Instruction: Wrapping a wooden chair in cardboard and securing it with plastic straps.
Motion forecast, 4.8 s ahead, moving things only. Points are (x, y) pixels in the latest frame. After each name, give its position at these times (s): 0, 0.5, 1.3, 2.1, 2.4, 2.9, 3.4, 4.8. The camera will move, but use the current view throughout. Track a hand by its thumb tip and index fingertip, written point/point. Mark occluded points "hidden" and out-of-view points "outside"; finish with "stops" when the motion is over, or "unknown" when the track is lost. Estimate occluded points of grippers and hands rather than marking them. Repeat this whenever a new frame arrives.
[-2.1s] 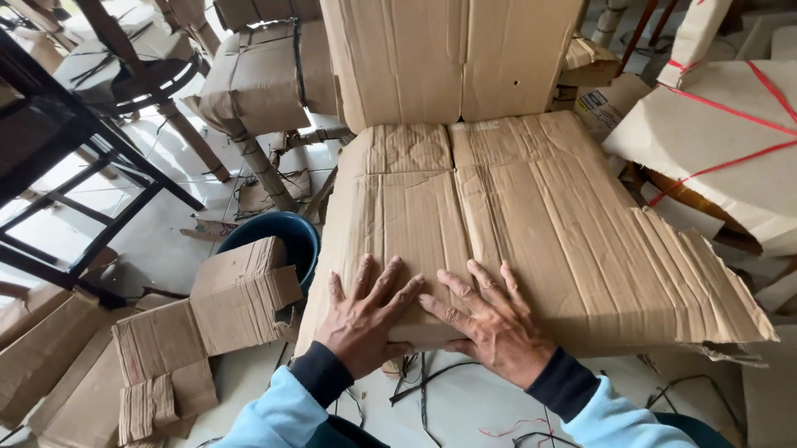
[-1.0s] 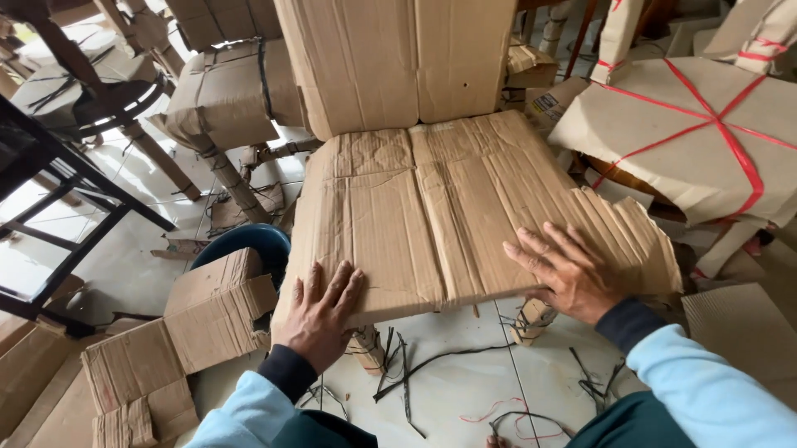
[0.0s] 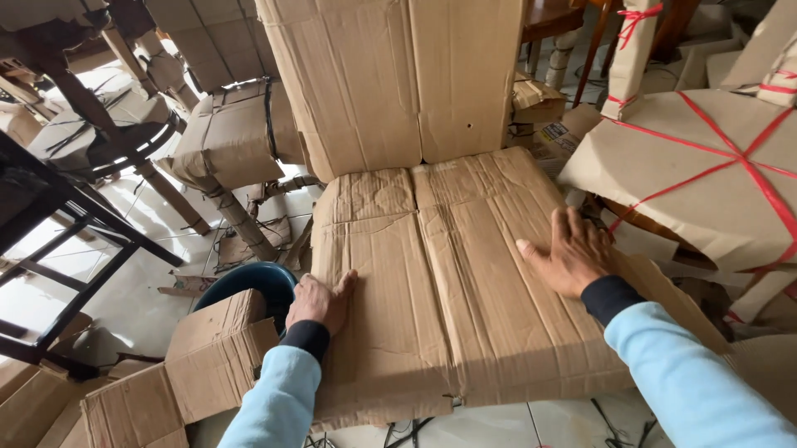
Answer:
cardboard-wrapped wooden chair: (408, 124) (408, 124) (408, 124) (408, 124) (408, 124) (408, 124) (408, 124) (278, 206)
large creased cardboard sheet: (455, 286) (462, 290) (460, 283) (467, 271) (464, 272) (466, 274) (463, 279) (436, 301)
left hand: (356, 270)/(311, 282) (343, 245)/(323, 281) (403, 344)/(382, 304) (394, 384)/(407, 327) (404, 384)/(420, 341) (405, 375)/(398, 313) (346, 261)/(321, 290) (393, 414)/(391, 413)
right hand: (522, 244)/(556, 214) (530, 199)/(562, 212) (518, 213)/(531, 218) (474, 392)/(460, 318) (472, 393)/(456, 330) (467, 401)/(457, 328) (462, 392)/(450, 326) (605, 332)/(534, 279)

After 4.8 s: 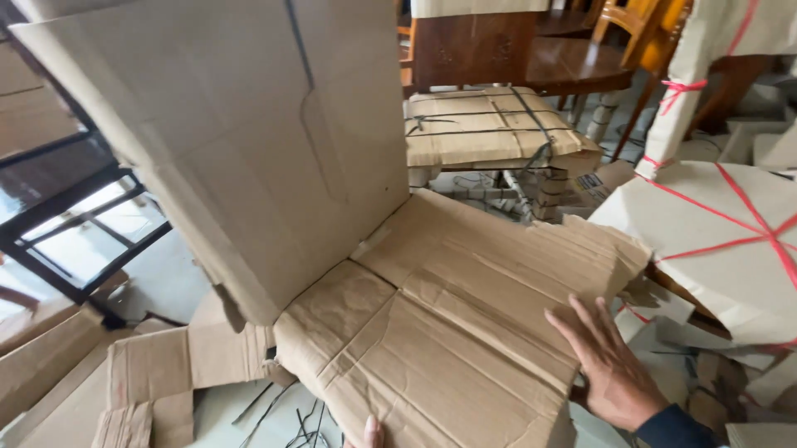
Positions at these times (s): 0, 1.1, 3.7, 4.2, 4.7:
cardboard-wrapped wooden chair: (324, 205) (324, 210) (346, 233) stops
large creased cardboard sheet: (448, 324) (473, 313) (462, 312) stops
thin black plastic strap: hidden hidden outside outside (233, 413)
left hand: (392, 419)/(389, 419) (296, 318)/(276, 320) outside outside (231, 410)/(230, 416)
right hand: (613, 379)/(550, 313) (551, 340)/(591, 305) unknown

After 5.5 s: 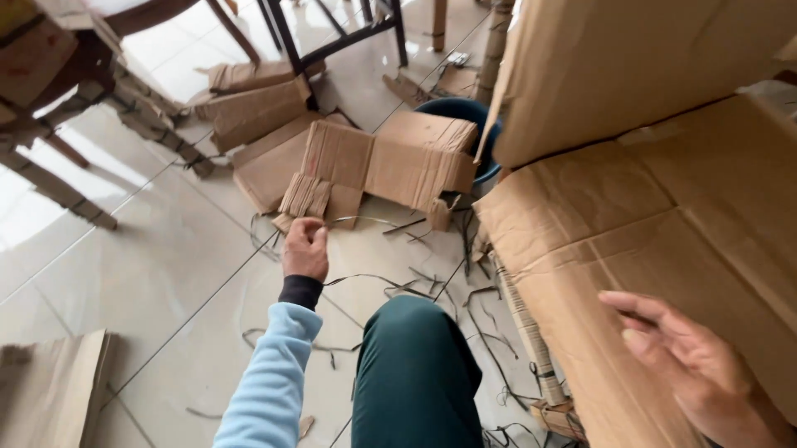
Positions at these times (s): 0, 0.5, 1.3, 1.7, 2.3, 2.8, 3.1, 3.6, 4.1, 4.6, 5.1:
thin black plastic strap: (342, 221) (354, 281) stops
long black plastic strap: hidden hidden hidden hidden hidden outside (482, 416) (476, 391) (501, 379) (558, 385) (550, 409)
left hand: (322, 228)/(321, 226) outside/(297, 443) (276, 342)/(283, 338) outside/(447, 426) outside outside (473, 388)/(466, 388) (445, 332)/(442, 332) (472, 293)/(473, 296) (488, 336)/(481, 318) (415, 361)/(410, 386)

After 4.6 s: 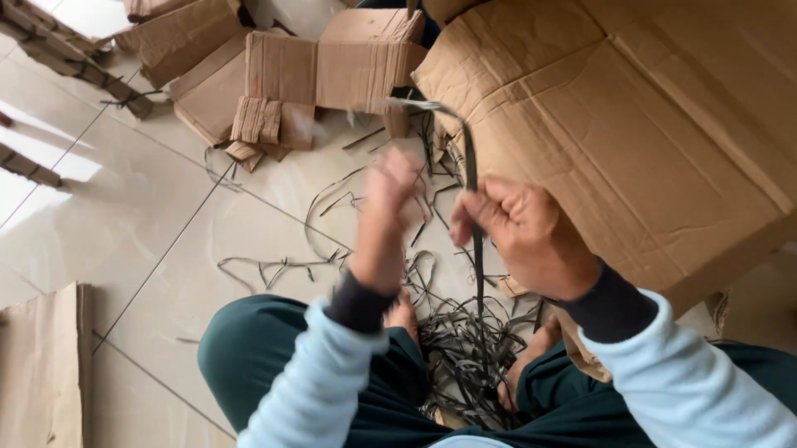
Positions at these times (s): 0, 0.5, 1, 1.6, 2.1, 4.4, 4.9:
long black plastic strap: (474, 199) (475, 230) (431, 241) (500, 200) (554, 190) hidden hidden
left hand: (412, 173)/(409, 166) (353, 218)/(352, 243) (357, 137)/(379, 149) (320, 157)/(324, 170) (310, 158)/(324, 172) unknown
right hand: (463, 198)/(454, 229) (553, 149)/(561, 209) (447, 255)/(438, 292) (663, 194)/(649, 219) outside/(793, 197) unknown

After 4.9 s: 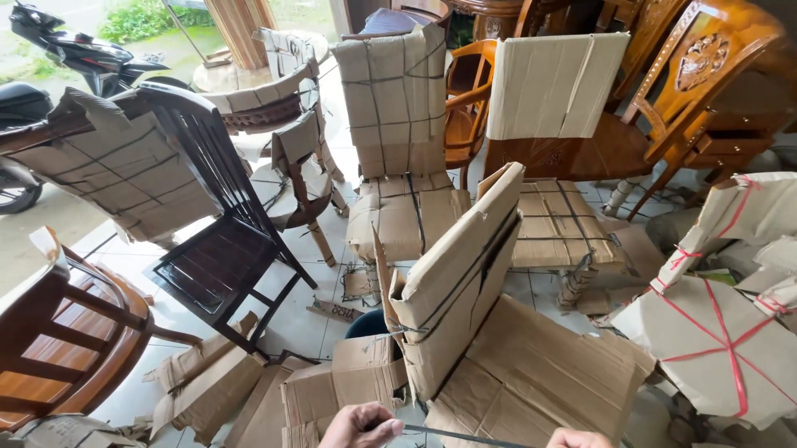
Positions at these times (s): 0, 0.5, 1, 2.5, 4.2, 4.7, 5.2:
long black plastic strap: (467, 437) (470, 335) (440, 287) (483, 212) (461, 277) (493, 336) (435, 383)
left hand: (405, 422)/(397, 432) (362, 307)/(368, 318) (369, 272)/(375, 277) (426, 244)/(432, 257) (428, 303)/(437, 306) unknown

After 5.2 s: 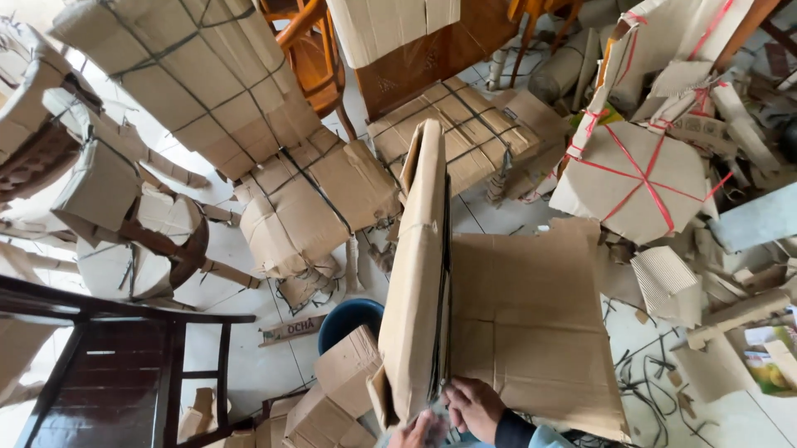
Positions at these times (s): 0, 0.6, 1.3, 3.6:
long black plastic strap: (440, 392) (425, 400) (421, 390) (444, 219)
left hand: (442, 423)/(434, 420) (435, 396)/(437, 410) (432, 395)/(429, 416) unknown
right hand: (444, 385)/(446, 404) outside (452, 422)/(444, 427) (440, 196)/(443, 199)

